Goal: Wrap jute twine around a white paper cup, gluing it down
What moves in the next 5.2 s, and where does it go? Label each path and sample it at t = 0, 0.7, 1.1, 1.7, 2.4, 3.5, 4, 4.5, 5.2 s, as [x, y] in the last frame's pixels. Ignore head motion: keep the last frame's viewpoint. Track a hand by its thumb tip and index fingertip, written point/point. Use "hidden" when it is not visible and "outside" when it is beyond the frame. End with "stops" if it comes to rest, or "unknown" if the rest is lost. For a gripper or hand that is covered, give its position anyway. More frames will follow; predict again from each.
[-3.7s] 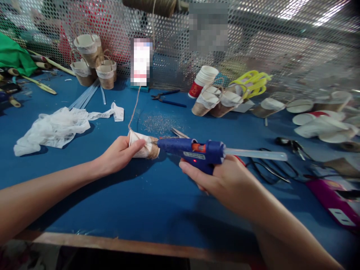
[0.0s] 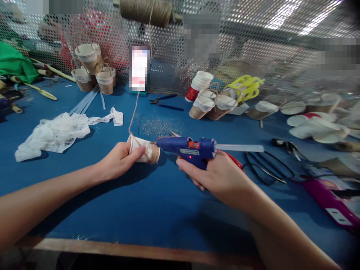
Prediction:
white paper cup partly wrapped in twine: [144, 151] [145, 154] [153, 163] [148, 162] [149, 166] [149, 165] [148, 164] [147, 165] [146, 154]
blue hot glue gun: [188, 149] [189, 124] [192, 127] stops
jute twine strand: [134, 114] [134, 114] [134, 114] [170, 103] [162, 110] [149, 111] [150, 110] [145, 114] [140, 112]
left hand: [145, 148]/[145, 159] [146, 152]/[145, 165] [154, 162]/[147, 177] [151, 152]/[153, 162] [155, 163]/[149, 173] [149, 166]/[139, 183] [147, 169]/[136, 183] [149, 164]/[147, 177] [145, 164]/[147, 169]
right hand: [179, 157]/[184, 169] [187, 124]/[190, 134] [157, 126]/[152, 141] [166, 123]/[160, 127] [160, 127]/[156, 133] [150, 138]/[149, 143] [149, 138]/[149, 143] [146, 143]/[148, 151] [161, 140]/[162, 148]

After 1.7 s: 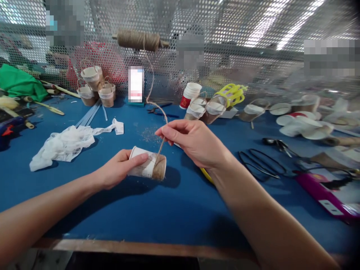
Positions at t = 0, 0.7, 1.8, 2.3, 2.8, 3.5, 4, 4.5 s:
white paper cup partly wrapped in twine: [148, 164] [149, 167] [149, 167] [148, 166] [147, 167] [146, 158] [144, 158] [142, 158]
jute twine strand: [163, 114] [157, 119] [147, 121] [147, 120] [143, 124] [139, 122] stops
left hand: [150, 155]/[152, 165] [154, 164]/[150, 174] [148, 167]/[141, 183] [148, 170]/[139, 183] [148, 165]/[148, 177] [145, 166]/[148, 172] [151, 165]/[154, 156] [149, 165]/[152, 158]
right hand: [160, 130]/[156, 134] [156, 133]/[154, 139] [149, 144]/[148, 148] [148, 143]/[148, 148] [145, 148]/[148, 156] [158, 144]/[160, 152] [156, 156]/[160, 162] [155, 159]/[157, 164]

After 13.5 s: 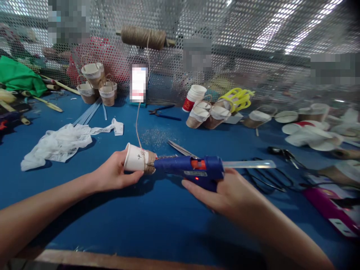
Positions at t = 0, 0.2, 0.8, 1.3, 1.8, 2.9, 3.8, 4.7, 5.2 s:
white paper cup partly wrapped in twine: [140, 160] [140, 159] [141, 160] [145, 168] [145, 171] [144, 169] [140, 161] stops
blue hot glue gun: hidden [198, 155] [186, 133] [188, 139] stops
jute twine strand: [137, 123] [137, 123] [137, 123] [143, 120] [160, 118] [150, 119] [151, 116] [146, 115] [146, 115]
left hand: [143, 173]/[150, 167] [144, 171]/[147, 166] [143, 172]/[144, 166] [146, 183]/[144, 183] [149, 186]/[150, 181] [145, 186]/[149, 183] [146, 172]/[148, 160] [140, 152]/[145, 148] [144, 167]/[146, 158]

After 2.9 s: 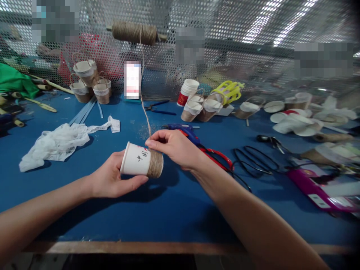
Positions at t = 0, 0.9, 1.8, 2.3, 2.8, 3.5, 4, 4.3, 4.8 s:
white paper cup partly wrapped in twine: [143, 161] [138, 154] [136, 150] [137, 153] stops
blue hot glue gun: [184, 130] [184, 130] [184, 130] [184, 130] [184, 130] [184, 131] [184, 120] [194, 126] [188, 149]
left hand: [144, 177]/[148, 174] [144, 164]/[145, 153] [138, 146]/[142, 142] [143, 160]/[144, 152] [142, 160]/[144, 154] [142, 167]/[139, 165] [144, 167]/[144, 162] [142, 161]/[141, 160] [139, 157]/[145, 158]
right hand: [145, 143]/[146, 146] [146, 138]/[149, 145] [148, 161]/[154, 161] [149, 160]/[154, 161] [148, 162]/[153, 164] [188, 134]/[193, 139] [188, 132]/[188, 127] [184, 143]/[186, 146] [177, 159]/[195, 171]

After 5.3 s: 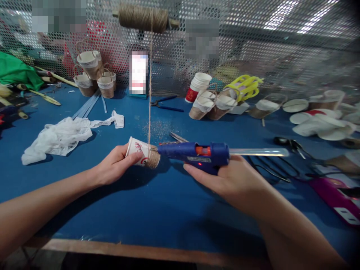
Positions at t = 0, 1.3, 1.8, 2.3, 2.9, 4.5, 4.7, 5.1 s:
blue hot glue gun: [197, 154] [194, 162] [194, 160] [195, 157] [195, 154] hidden [196, 160] [193, 151]
left hand: [143, 152]/[151, 156] [145, 152]/[154, 156] [145, 152]/[154, 155] [145, 155]/[153, 157] [145, 158]/[150, 165] [146, 154]/[156, 156] [146, 154]/[155, 156] [145, 158]/[150, 165]
right hand: [189, 162]/[189, 175] [201, 173]/[185, 181] unknown

